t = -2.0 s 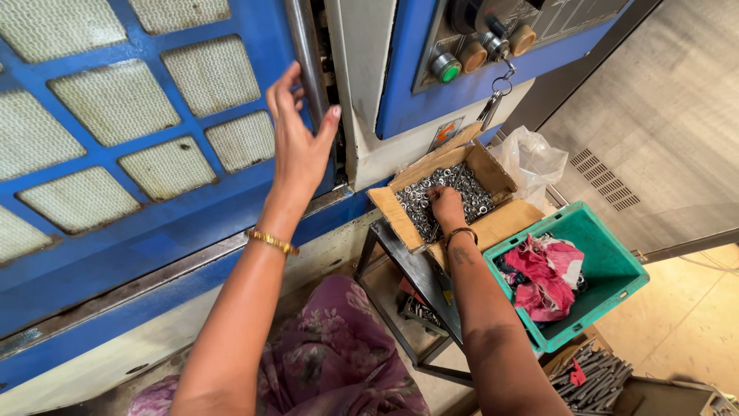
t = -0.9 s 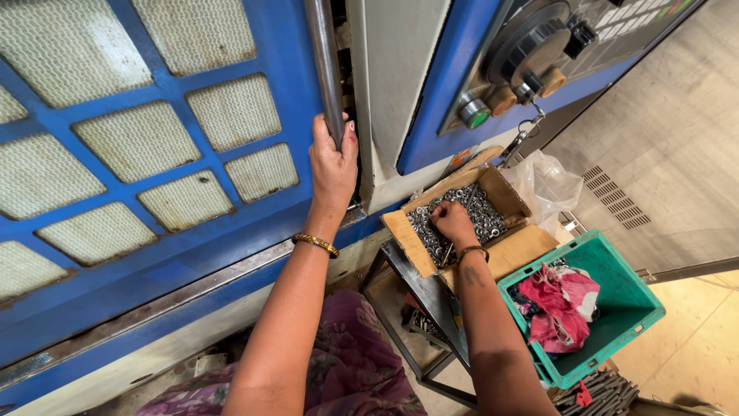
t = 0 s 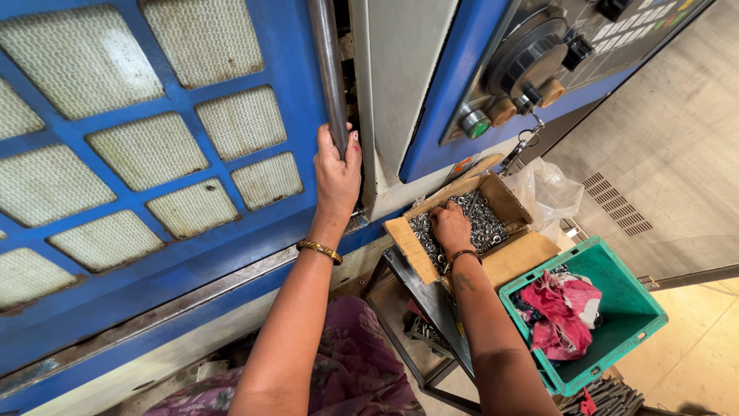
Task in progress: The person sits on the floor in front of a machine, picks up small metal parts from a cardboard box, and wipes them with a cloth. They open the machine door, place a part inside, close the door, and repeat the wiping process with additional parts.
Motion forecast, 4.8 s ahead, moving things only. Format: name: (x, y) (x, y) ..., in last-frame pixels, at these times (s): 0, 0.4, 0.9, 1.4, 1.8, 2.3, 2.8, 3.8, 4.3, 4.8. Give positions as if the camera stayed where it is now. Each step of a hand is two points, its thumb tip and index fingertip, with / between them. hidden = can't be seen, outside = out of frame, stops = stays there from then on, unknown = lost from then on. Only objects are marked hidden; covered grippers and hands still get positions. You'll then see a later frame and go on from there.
blue sliding machine door: (191, 156) (191, 156) (191, 156) (191, 156) (191, 156) (191, 156) (175, 154) (141, 182) outside outside
small metal ring part: hidden (438, 211) (454, 237) (454, 256) (451, 259) (443, 262) (442, 278) (478, 296) (408, 291) (314, 304)
left hand: (354, 135)/(345, 126) (356, 137)/(346, 128) (355, 137)/(346, 128) (356, 139)/(345, 129) (355, 139)/(345, 130) (355, 140)/(345, 131) (353, 140)/(343, 133) (312, 148)/(305, 151) (210, 195)/(201, 199) (44, 263)/(38, 278)
right hand: (434, 219)/(432, 215) (439, 209)/(436, 208) (462, 242)/(460, 234) (460, 260)/(460, 250) (459, 269)/(468, 257) (449, 271)/(449, 251) (448, 285)/(447, 266) (481, 306)/(480, 284) (413, 300)/(406, 277) (321, 305)/(307, 295)

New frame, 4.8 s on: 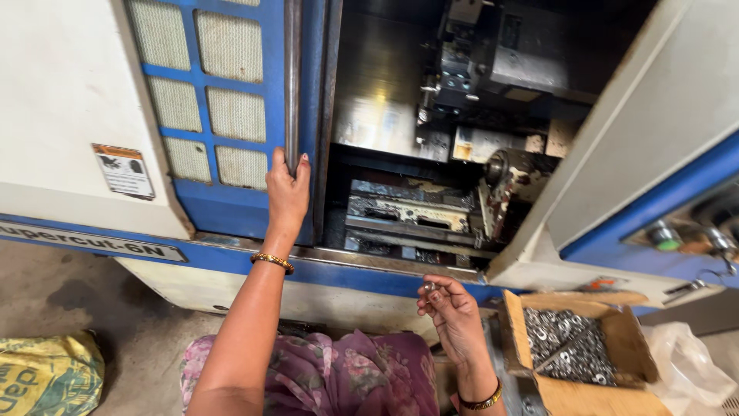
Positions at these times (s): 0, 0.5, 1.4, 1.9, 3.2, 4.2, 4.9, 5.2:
blue sliding machine door: (231, 116) (207, 114) (194, 84) stops
small metal ring part: (430, 288) (363, 234) hidden hidden hidden hidden hidden hidden
small metal ring part: hidden hidden (308, 139) (308, 139) (308, 139) (308, 137) (296, 163) (269, 160)
left hand: (307, 156)/(295, 163) (245, 145)/(233, 149) (231, 146)/(218, 153) (231, 144)/(218, 153) (229, 147)/(216, 156) (229, 147)/(215, 154) (244, 151)/(235, 151) (255, 156)/(243, 139)
right hand: (434, 292)/(427, 278) (364, 237)/(357, 230) (311, 142)/(308, 141) (309, 142)/(309, 142) (308, 138)/(310, 141) (310, 139)/(311, 140) (296, 163)/(296, 164) (270, 161)/(270, 161)

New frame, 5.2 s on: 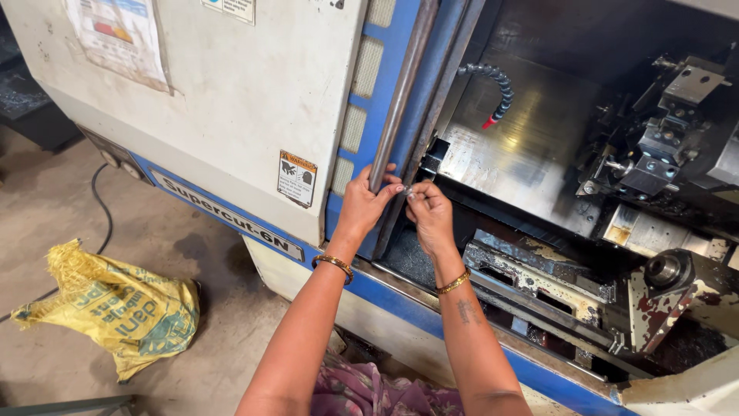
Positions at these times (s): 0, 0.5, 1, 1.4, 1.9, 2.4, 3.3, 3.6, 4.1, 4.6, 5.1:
small metal ring part: hidden hidden (446, 200) (446, 186) (447, 179) (442, 175) (450, 184) (453, 187) (451, 186) (447, 181) (431, 170)
small metal ring part: (409, 192) (398, 185) (391, 186) (388, 185) (387, 184) stops
left hand: (401, 187)/(393, 168) (400, 188)/(393, 169) (393, 185)/(386, 172) (391, 184)/(384, 172) (389, 182)/(382, 171) (390, 183)/(382, 171) (387, 181)/(379, 170) (388, 181)/(381, 171) (389, 180)/(381, 170) (391, 180)/(383, 170) (385, 178)/(377, 169)
right hand: (410, 193)/(410, 193) (415, 198)/(414, 194) (444, 198)/(444, 189) (442, 182)/(438, 177) (434, 171)/(433, 171) (435, 172)/(437, 172) (455, 198)/(448, 193) (452, 187)/(454, 179) (453, 186)/(452, 179) (450, 181)/(450, 179) (432, 172)/(432, 170)

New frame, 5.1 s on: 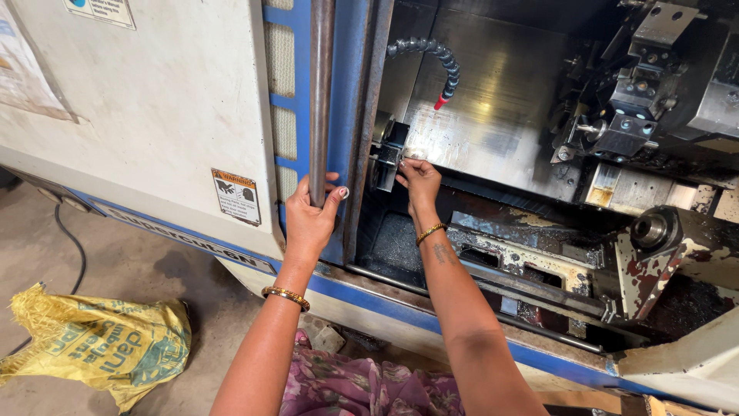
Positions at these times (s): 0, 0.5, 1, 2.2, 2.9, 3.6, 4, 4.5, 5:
small metal ring part: (402, 162) (399, 160) (399, 159) (400, 160) (428, 249) (438, 299) (440, 308) stops
right hand: (404, 163)/(404, 161) (400, 163)/(400, 159) (399, 163)/(401, 159) (401, 163)/(402, 160) (428, 259)/(433, 252) (437, 312)/(447, 291) (437, 318)/(440, 302) stops

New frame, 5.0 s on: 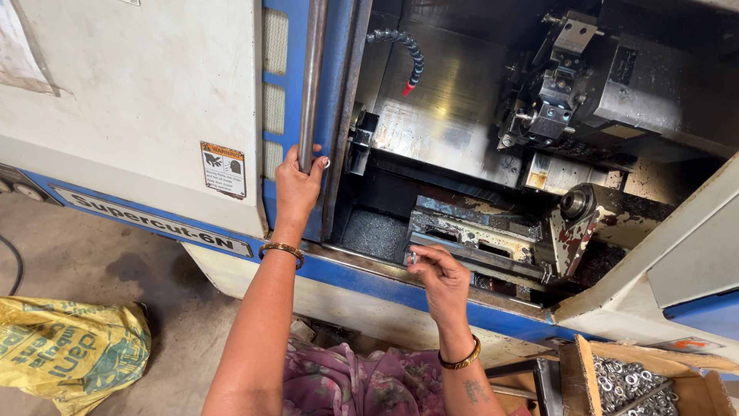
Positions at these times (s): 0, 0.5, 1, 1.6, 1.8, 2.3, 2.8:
small metal ring part: (412, 258) (413, 257) (421, 258) (420, 252) (420, 251) (419, 250) (435, 256)
right hand: (411, 265)/(414, 250) (414, 264)/(416, 248) (421, 257)/(421, 248) (421, 253)/(418, 244) (421, 252)/(418, 242) (420, 251)/(416, 241) (436, 258)/(434, 248)

